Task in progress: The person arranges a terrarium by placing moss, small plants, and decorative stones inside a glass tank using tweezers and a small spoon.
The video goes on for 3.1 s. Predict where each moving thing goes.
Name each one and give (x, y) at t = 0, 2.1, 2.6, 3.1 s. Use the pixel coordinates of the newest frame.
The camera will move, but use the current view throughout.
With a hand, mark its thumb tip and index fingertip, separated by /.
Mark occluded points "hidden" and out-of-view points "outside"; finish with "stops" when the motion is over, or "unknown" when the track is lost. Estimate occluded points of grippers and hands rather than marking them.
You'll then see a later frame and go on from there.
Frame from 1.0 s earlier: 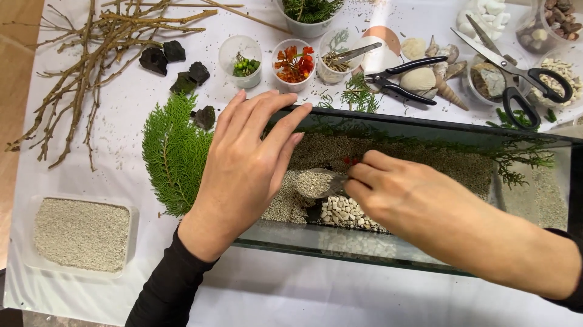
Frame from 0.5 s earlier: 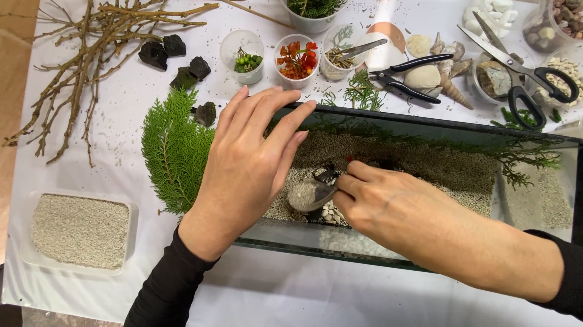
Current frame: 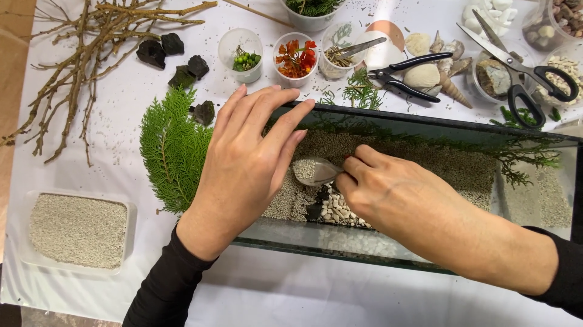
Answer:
metal spoon: (322, 172) hidden hidden (553, 221)

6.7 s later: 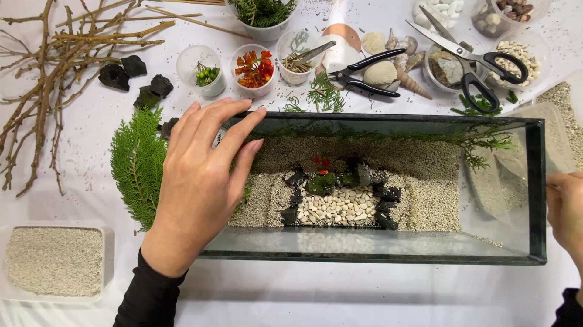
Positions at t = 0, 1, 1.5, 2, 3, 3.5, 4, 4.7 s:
metal spoon: (523, 174) hidden hidden (513, 215) (455, 225) (491, 207) (520, 193) (526, 174)

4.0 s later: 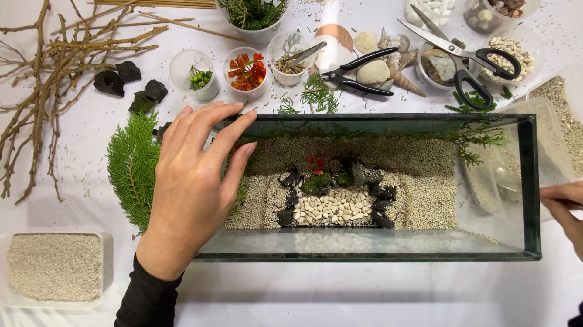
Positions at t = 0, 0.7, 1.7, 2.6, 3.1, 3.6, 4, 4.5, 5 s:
metal spoon: (516, 189) (520, 169) (487, 218) (448, 182) (503, 201) (538, 213) (515, 168) (521, 165) hidden
right hand: (544, 201)/(539, 192) (526, 178)/(526, 171) (559, 266)/(528, 241) (468, 200)/(469, 197) unknown

